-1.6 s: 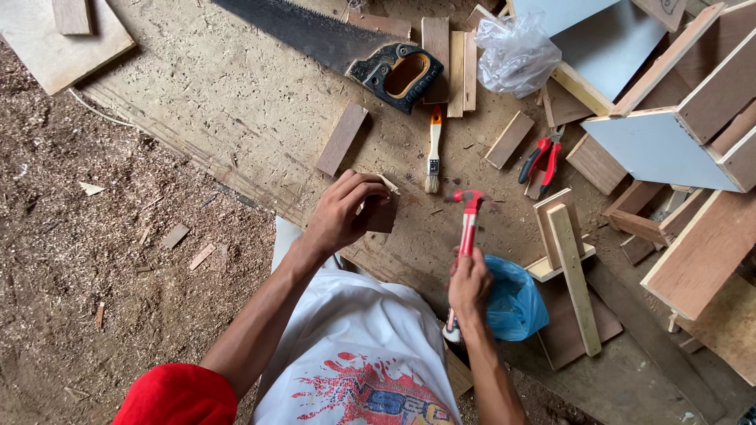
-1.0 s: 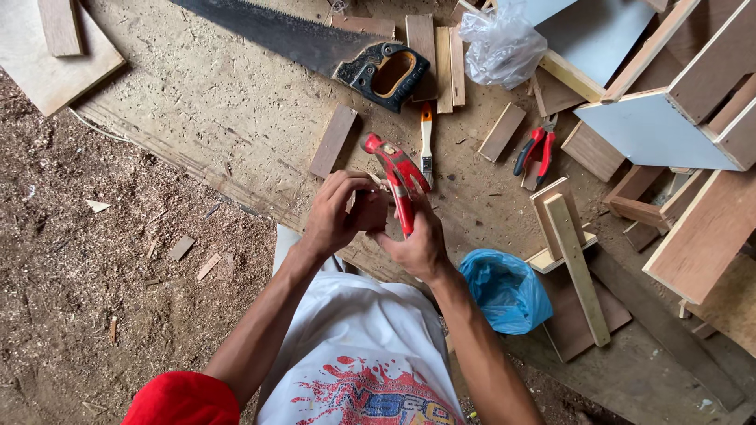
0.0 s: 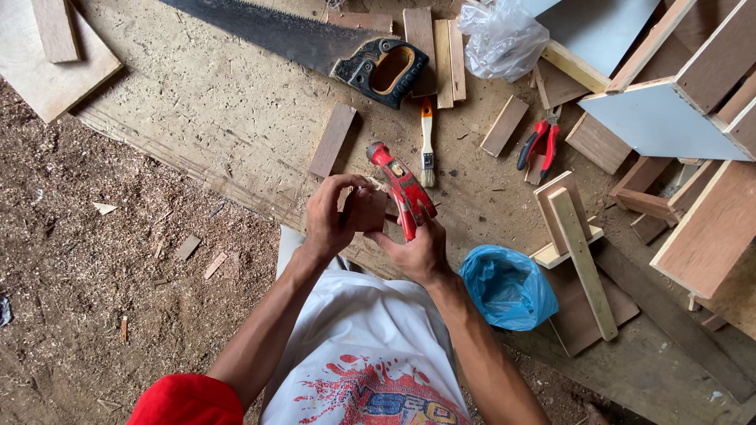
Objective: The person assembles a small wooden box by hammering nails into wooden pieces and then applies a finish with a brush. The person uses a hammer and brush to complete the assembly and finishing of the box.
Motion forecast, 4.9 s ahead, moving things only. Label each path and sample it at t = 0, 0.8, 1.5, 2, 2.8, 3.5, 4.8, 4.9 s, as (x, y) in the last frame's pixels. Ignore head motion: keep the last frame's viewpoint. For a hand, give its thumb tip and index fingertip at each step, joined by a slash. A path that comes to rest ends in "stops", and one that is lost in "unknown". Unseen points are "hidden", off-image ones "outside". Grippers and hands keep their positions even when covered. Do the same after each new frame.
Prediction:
red claw hammer: (406, 201) (403, 202) (399, 201) (407, 213) (413, 217) (401, 210) (432, 209) (434, 225)
small wooden box: (366, 209) (367, 212) (365, 213) (370, 217) (378, 218) (376, 218) (382, 214) (385, 213)
left hand: (361, 194)/(359, 182) (358, 197)/(360, 182) (343, 185)/(341, 180) (344, 171)/(348, 168) (354, 175)/(356, 173) (363, 174)/(364, 171) (370, 169)/(367, 171) (373, 168)/(369, 172)
right hand: (368, 236)/(394, 196) (368, 236)/(393, 208) (368, 237)/(390, 202) (369, 245)/(390, 196) (380, 245)/(401, 204) (378, 243)/(394, 212) (414, 222)/(421, 224) (420, 244)/(426, 243)

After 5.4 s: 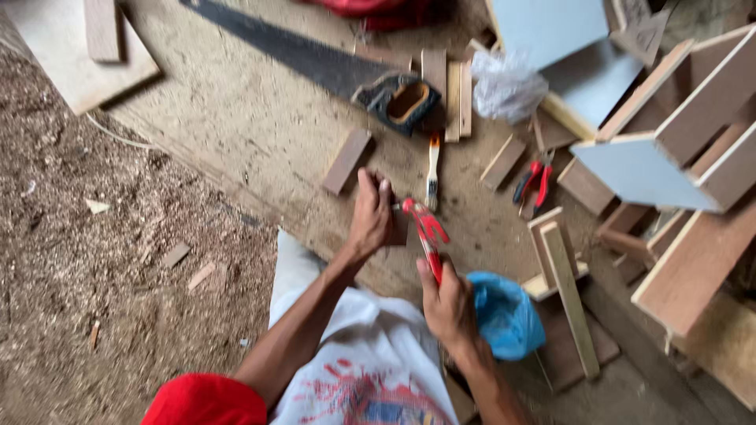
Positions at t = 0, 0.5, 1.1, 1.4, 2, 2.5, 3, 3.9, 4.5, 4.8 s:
red claw hammer: (430, 247) (435, 244) (432, 217) (435, 215) (446, 252) (435, 252) (441, 247) (437, 241) (441, 254) (449, 258)
left hand: (387, 179)/(383, 182) (386, 177)/(383, 178) (401, 211)/(400, 198) (400, 220)/(399, 203) (392, 218)/(398, 203) (388, 218)/(398, 199) (390, 223)/(400, 201) (390, 223)/(402, 202) (388, 215)/(403, 198) (385, 221)/(401, 203)
right hand: (424, 260)/(431, 257) (423, 252)/(431, 257) (412, 227)/(424, 236) (409, 226)/(425, 233) (435, 270)/(446, 251) (425, 266)/(436, 261) (432, 262)/(440, 255) (438, 269)/(447, 265) (437, 264)/(448, 261) (437, 266)/(447, 253)

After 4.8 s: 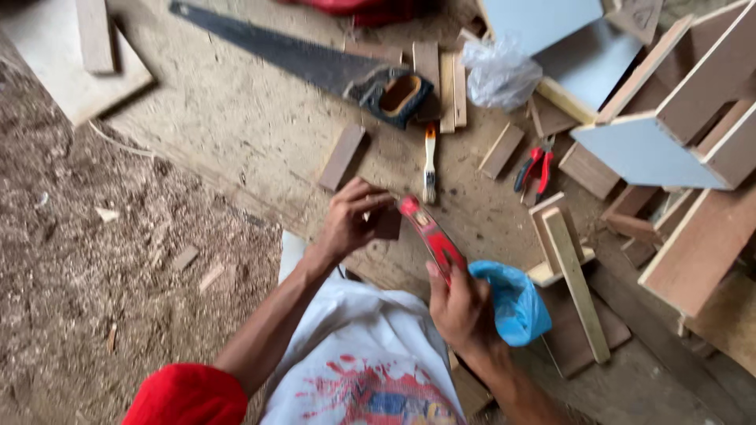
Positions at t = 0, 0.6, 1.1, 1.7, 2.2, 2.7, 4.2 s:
red claw hammer: (439, 248) (427, 234) (428, 241) (428, 233) (449, 244) (431, 230) (456, 232)
left hand: (375, 214)/(389, 195) (377, 214)/(388, 195) (382, 208)/(386, 191) (379, 197)/(382, 185) (381, 201)/(385, 190) (384, 197)/(388, 184) (379, 195)/(388, 190)
right hand: (428, 257)/(437, 243) (426, 253)/(439, 249) (425, 258)/(431, 252) (425, 250)/(434, 247) (429, 259)/(437, 250) (429, 250)/(439, 246) (443, 256)/(447, 242)

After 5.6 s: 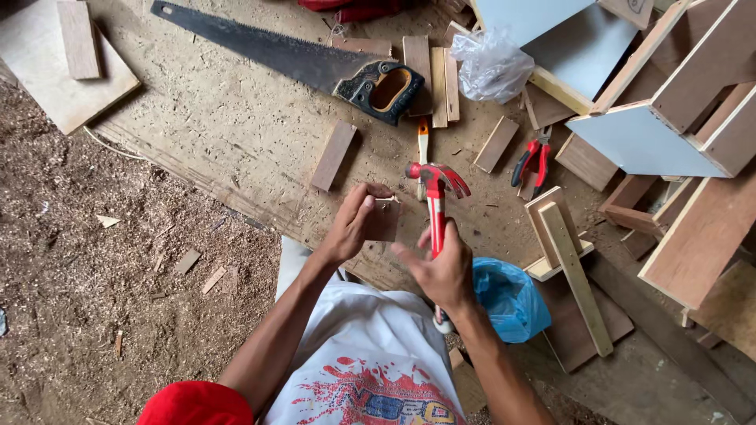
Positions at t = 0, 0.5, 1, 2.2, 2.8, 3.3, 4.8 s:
red claw hammer: (437, 224) (411, 206) (396, 203) (468, 239) (419, 232) (456, 229) (474, 244)
small wooden box: (382, 220) (393, 219) (391, 217) (399, 195) (405, 189) (402, 189) (387, 202)
left hand: (372, 196)/(388, 193) (372, 184)/(390, 185) (383, 201)/(381, 170) (402, 200)/(409, 166) (408, 191)/(397, 171) (398, 201)/(393, 173) (395, 226)/(390, 174)
right hand: (398, 246)/(426, 236) (387, 242)/(407, 198) (386, 243)/(393, 194) (459, 246)/(454, 254) (422, 243)/(425, 238) (435, 245)/(442, 235) (460, 244)/(460, 256)

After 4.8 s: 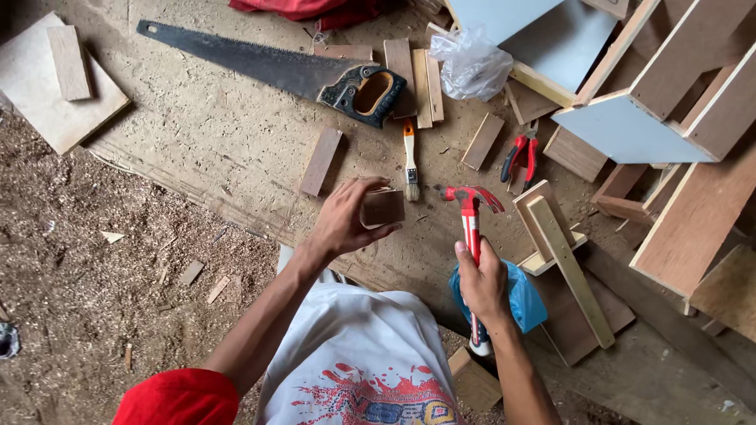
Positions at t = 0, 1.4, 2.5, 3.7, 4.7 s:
red claw hammer: (472, 244) (422, 190) (483, 223) stops
small wooden box: (382, 208) (376, 194) (396, 207) (404, 207) (404, 206)
left hand: (392, 231)/(382, 179) (387, 214)/(383, 174) (402, 234)/(411, 195) (413, 211)/(419, 198) (414, 212)/(421, 200)
right hand: (459, 245)/(461, 258) (388, 213)/(396, 196) (418, 219)/(417, 217) (426, 212)/(443, 185) (424, 205)/(423, 204)

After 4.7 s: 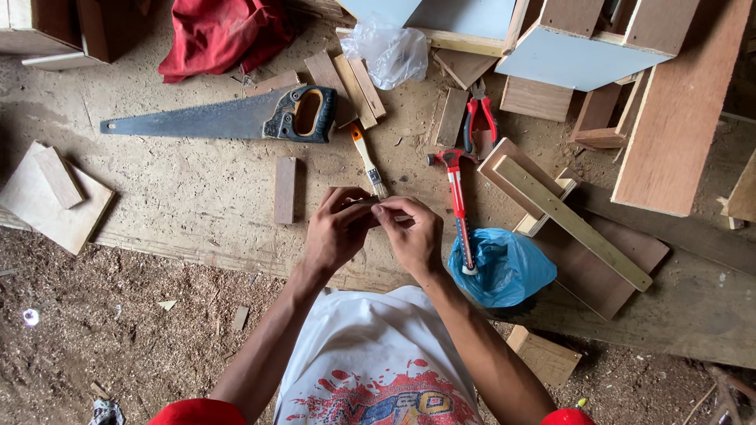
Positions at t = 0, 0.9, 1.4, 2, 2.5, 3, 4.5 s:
red claw hammer: (457, 203) (458, 199) (459, 205) (425, 244) (430, 242) (426, 248) (422, 244)
right hand: (376, 210)/(380, 207) (450, 215)/(463, 210) (450, 217)/(460, 212) (433, 267)/(443, 260) (437, 266)/(446, 264) (438, 274)/(447, 268) (438, 274)/(446, 271)

